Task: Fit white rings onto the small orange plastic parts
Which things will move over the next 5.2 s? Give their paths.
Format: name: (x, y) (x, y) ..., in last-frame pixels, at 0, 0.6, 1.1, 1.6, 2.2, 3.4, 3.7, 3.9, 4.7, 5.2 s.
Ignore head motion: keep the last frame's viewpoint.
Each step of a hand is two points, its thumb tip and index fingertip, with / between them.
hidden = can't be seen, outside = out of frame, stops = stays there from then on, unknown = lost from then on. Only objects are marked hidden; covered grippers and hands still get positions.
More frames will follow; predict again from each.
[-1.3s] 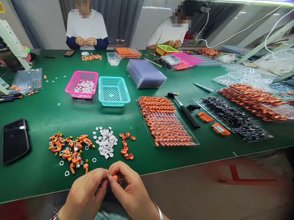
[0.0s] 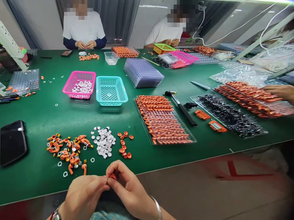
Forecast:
orange earbud shell with stem: (113, 177) (148, 163) (129, 170) (115, 178) (115, 179) (112, 191) (108, 187) (106, 186) (107, 193) (102, 193)
small white round insert: (107, 180) (143, 163) (121, 171) (106, 178) (105, 179) hidden hidden hidden hidden hidden
small orange round cap: (129, 156) hidden hidden (103, 178) (103, 180) (101, 189) (100, 191) (98, 189) (99, 191) (103, 191)
left hand: (103, 185)/(107, 182) (126, 151)/(130, 153) (115, 169)/(124, 168) (102, 181)/(107, 176) (104, 182)/(107, 179) (100, 197)/(109, 195) (100, 195)/(101, 188) (97, 193)/(98, 186) (100, 195)/(100, 186) (104, 195)/(104, 187)
right hand: (107, 177)/(109, 178) (145, 160)/(141, 159) (124, 170)/(123, 173) (109, 177)/(112, 182) (109, 179)/(110, 185) (102, 193)/(108, 196) (103, 191)/(102, 190) (103, 192)/(100, 188) (105, 198)/(104, 191) (98, 208)/(100, 194)

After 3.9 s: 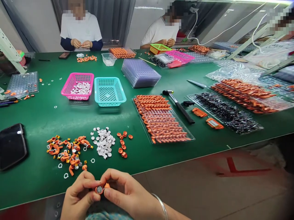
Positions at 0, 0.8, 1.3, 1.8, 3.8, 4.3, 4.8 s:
orange earbud shell with stem: (107, 186) (108, 193) (103, 193) (104, 193) (106, 200) (105, 199) (106, 197)
small orange round cap: (99, 190) (100, 192) (104, 192) (104, 190) (107, 198) (105, 195) (106, 194)
left hand: (98, 194)/(99, 186) (101, 196)/(101, 186) (105, 195)/(105, 187) (104, 192)/(105, 187) unknown
right hand: (104, 192)/(101, 188) (106, 198)/(105, 191) (100, 208)/(102, 194) (100, 212)/(104, 197) (107, 204)/(109, 194) (107, 203)/(108, 192) (108, 202)/(106, 190)

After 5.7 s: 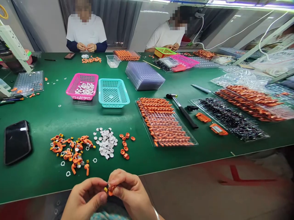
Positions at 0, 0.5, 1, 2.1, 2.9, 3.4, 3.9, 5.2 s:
orange earbud shell with stem: (110, 191) (108, 187) (107, 188) (105, 190) (105, 186) (104, 183) (105, 183) (104, 185)
small orange round cap: (111, 187) (107, 182) (111, 184) (106, 191) hidden hidden hidden (107, 187)
left hand: (107, 193)/(108, 187) (107, 191)/(104, 186) (101, 192)/(103, 192) (107, 187)/(104, 189) (101, 188)/(106, 186) (100, 187)/(105, 185) (101, 187)/(105, 185) (105, 189)/(100, 189)
right hand: (112, 191)/(113, 187) (106, 195)/(107, 185) (106, 191)/(108, 185) (105, 192)/(106, 190) (111, 196)/(104, 196) (112, 190)/(102, 188) (111, 188)/(104, 189) (110, 190)/(106, 187)

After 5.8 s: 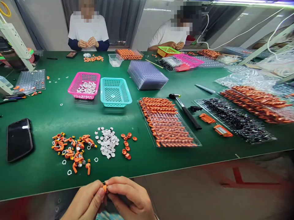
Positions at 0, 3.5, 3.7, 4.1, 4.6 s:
orange earbud shell with stem: (105, 189) (141, 104) hidden hidden hidden
orange earbud shell with stem: hidden hidden hidden (94, 155) (106, 168)
left hand: (105, 194)/(106, 209) (84, 169)/(87, 163) (80, 144)/(84, 134) (83, 149)/(93, 145) (98, 169)/(102, 158)
right hand: (111, 193)/(106, 191) (139, 110)/(136, 112) (96, 142)/(94, 141) (99, 157)/(89, 155) (108, 167)/(106, 164)

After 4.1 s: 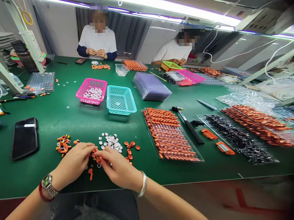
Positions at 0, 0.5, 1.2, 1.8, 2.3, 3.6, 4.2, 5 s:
orange earbud shell with stem: (97, 159) (110, 174) (114, 182) (118, 196) hidden (136, 179) (131, 180) (122, 187)
small white round insert: hidden hidden hidden hidden hidden hidden (113, 162) (110, 182)
left hand: (87, 152)/(96, 150) (101, 174)/(106, 163) (103, 184)/(104, 175) (102, 190)/(106, 196) (102, 190)/(104, 201) (107, 154)/(110, 156) (109, 164)/(113, 163) (108, 185)/(115, 178)
right hand: (102, 161)/(93, 158) (113, 173)/(110, 170) (113, 184)/(107, 183) (114, 191)/(111, 199) (115, 193)/(114, 201) (128, 176)/(129, 182) (124, 176)/(123, 181) (114, 183)/(114, 189)

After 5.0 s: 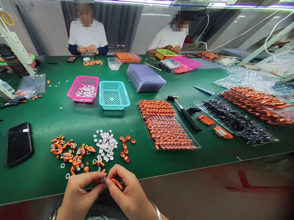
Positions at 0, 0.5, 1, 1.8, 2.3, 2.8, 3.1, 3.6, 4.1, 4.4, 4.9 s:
orange earbud shell with stem: (116, 183) (116, 181) (120, 191) (137, 167) (127, 175) (126, 179) (124, 180) (123, 181) (122, 178) (121, 180) (120, 183)
small white round insert: (104, 180) (105, 181) (108, 186) (134, 164) (116, 175) (114, 178) (111, 177) (111, 178) hidden hidden hidden
small orange round cap: hidden hidden hidden hidden (114, 175) (109, 178) (109, 178) (109, 179) (111, 182) (113, 185) hidden
left hand: (103, 182)/(108, 176) (101, 186)/(102, 174) (102, 189)/(106, 186) (118, 153)/(121, 156) (111, 175)/(118, 173) (109, 180)/(113, 177) (107, 180)/(112, 178) (108, 181)/(112, 179) (110, 184)/(114, 182) (109, 186)/(116, 183) (113, 187)/(114, 186)
right hand: (108, 180)/(109, 186) (107, 181)/(107, 183) (110, 186)/(111, 191) (138, 163)/(136, 166) (118, 174)/(119, 177) (117, 177)/(120, 184) (115, 176)/(117, 182) (115, 177)/(116, 184) (115, 180)/(115, 182) (115, 184)/(115, 186) (114, 183)/(116, 188)

